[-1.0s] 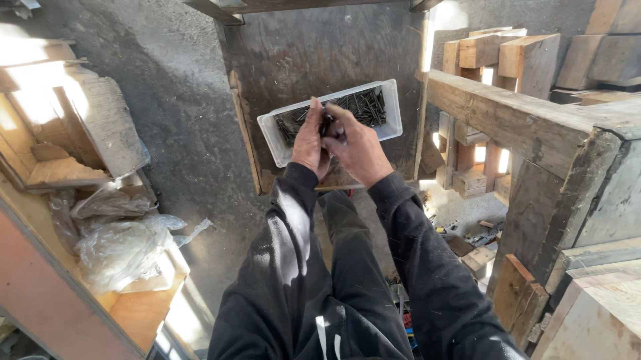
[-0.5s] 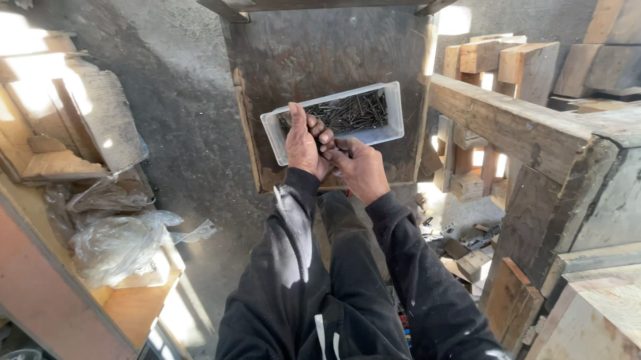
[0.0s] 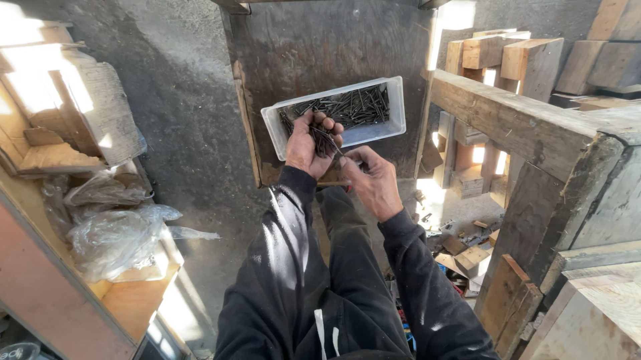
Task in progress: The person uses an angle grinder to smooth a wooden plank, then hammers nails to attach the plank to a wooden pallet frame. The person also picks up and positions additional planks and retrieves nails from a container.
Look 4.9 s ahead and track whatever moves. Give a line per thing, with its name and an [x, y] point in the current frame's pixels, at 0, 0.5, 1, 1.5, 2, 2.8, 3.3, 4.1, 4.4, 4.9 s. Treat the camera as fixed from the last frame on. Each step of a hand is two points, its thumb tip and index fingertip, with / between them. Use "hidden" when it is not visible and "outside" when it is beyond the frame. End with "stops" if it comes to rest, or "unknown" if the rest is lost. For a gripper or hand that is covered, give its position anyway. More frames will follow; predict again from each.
bunch of dark nails: [322, 139] [316, 134] [308, 145] [329, 161] [368, 221] [444, 302] [417, 342] outside outside outside
left hand: [311, 85]/[333, 92] [310, 86]/[333, 87] [311, 93]/[328, 91] [342, 99]/[351, 140] [400, 178]/[393, 221] [495, 242]/[462, 296] [469, 316]/[462, 337] outside outside outside
right hand: [336, 151]/[337, 154] [333, 130]/[343, 113] [341, 87]/[352, 85] [348, 119]/[346, 117] [402, 169]/[391, 177] [463, 336]/[479, 311] outside outside outside outside

